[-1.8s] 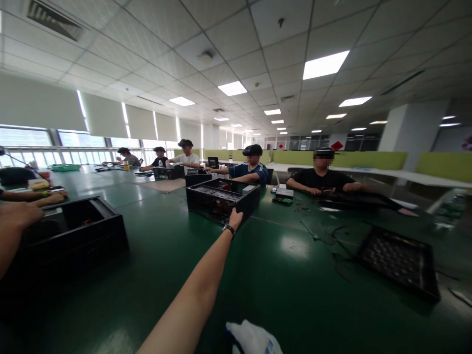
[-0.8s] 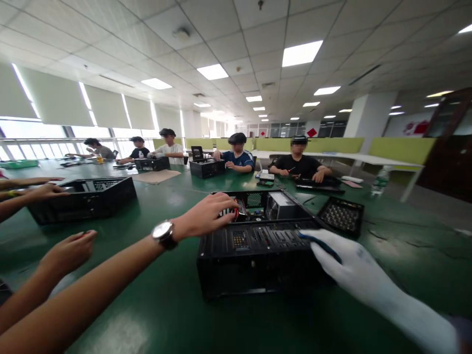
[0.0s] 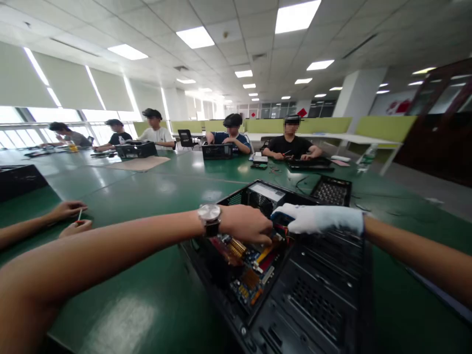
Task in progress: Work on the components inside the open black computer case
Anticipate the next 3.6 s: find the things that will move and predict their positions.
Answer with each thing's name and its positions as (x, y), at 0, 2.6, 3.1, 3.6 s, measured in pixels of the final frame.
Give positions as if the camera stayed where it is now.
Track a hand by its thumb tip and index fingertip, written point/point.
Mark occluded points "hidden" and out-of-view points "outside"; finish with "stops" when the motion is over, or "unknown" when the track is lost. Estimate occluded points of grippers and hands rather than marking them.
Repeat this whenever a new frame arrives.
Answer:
black computer case with orange motherboard: (284, 270) (120, 190) (102, 190) (102, 190)
black computer case with dark fan: (218, 151) (218, 151) (218, 151) (232, 190)
left hand: (270, 250)/(264, 240) (105, 192)/(113, 190) (208, 196)/(210, 186) (240, 193)/(236, 194)
right hand: (291, 228)/(275, 222) (159, 186)/(163, 182) (233, 242)/(226, 233) unknown

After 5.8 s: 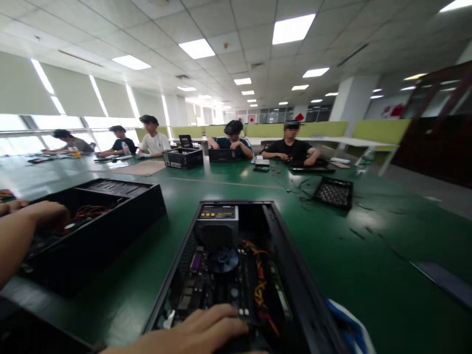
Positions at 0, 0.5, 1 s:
black computer case with dark fan: hidden (180, 207) (199, 204)

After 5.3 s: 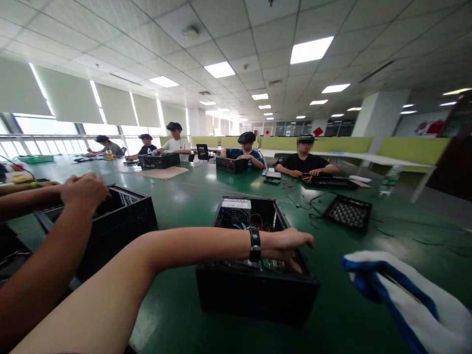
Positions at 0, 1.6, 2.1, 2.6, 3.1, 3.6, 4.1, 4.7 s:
black computer case with turquoise fan: (253, 258) (283, 244) (262, 242) (193, 206) (147, 202) stops
black computer case with grey power supply: (232, 164) (232, 164) (232, 164) (232, 164) (232, 164) (232, 164) (236, 189) (220, 236)
small thin hand tool: (398, 286) hidden hidden hidden hidden hidden hidden (277, 233)
left hand: (319, 243)/(311, 247) (239, 246)/(266, 229) (264, 299)/(283, 267) (183, 230)/(201, 219) (191, 245)/(204, 237) (236, 236)/(241, 228) (229, 187)/(228, 189) (257, 264)/(251, 263)
right hand: (366, 275)/(346, 265) (273, 232)/(265, 225) (354, 284)/(353, 267) (233, 218)/(233, 213) (214, 222)/(215, 217) (284, 260)/(279, 257) unknown

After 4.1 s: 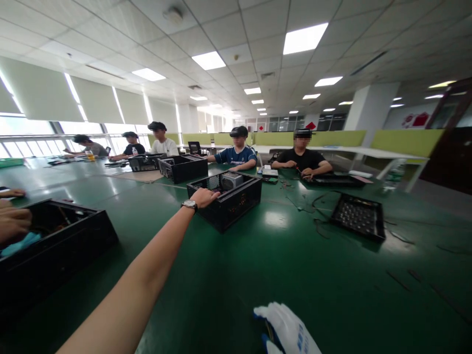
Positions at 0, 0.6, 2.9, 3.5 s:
black computer case with grey power supply: (225, 198) (201, 329) (137, 239) (9, 241)
small thin hand tool: hidden (296, 309) hidden (213, 238)
left hand: (218, 193)/(218, 195) outside/(248, 342) (180, 261)/(201, 237) (193, 270)/(206, 257)

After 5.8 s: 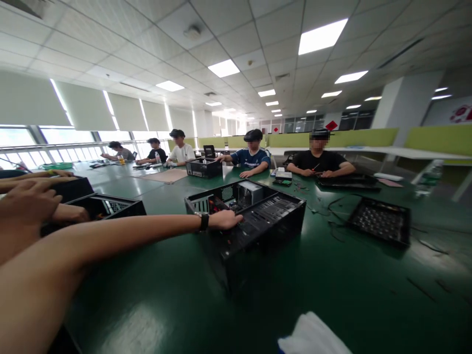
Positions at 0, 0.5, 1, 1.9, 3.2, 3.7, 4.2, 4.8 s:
black computer case with wide drive bay panel: (247, 224) (232, 292) (235, 256) (230, 277) (181, 241) (169, 199) (105, 240) (105, 240)
small thin hand tool: hidden hidden hidden hidden hidden hidden (247, 289) (273, 334)
left hand: (249, 224)/(242, 230) (250, 261)/(253, 255) (238, 272)/(252, 243) (202, 255)/(215, 233) (184, 276)/(207, 248) (172, 280)/(193, 267) (195, 279)/(207, 269) (232, 268)/(241, 260)

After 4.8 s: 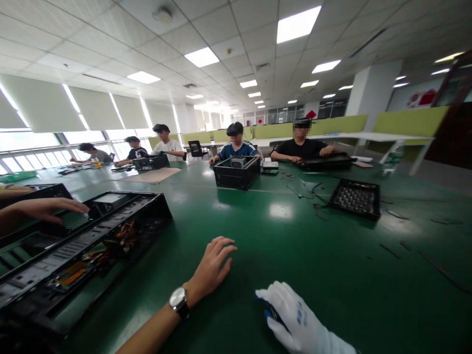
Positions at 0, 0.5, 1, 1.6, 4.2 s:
black computer case with grey power supply: (237, 172) (237, 172) (235, 228) (234, 308) hidden
small thin hand tool: (271, 312) (282, 328) hidden hidden hidden
left hand: (228, 258)/(236, 249) (218, 230)/(222, 219) (236, 234)/(225, 242) (214, 295)/(237, 269) (87, 292)/(102, 276)
right hand: (271, 321)/(258, 293) (278, 334)/(263, 303) unknown

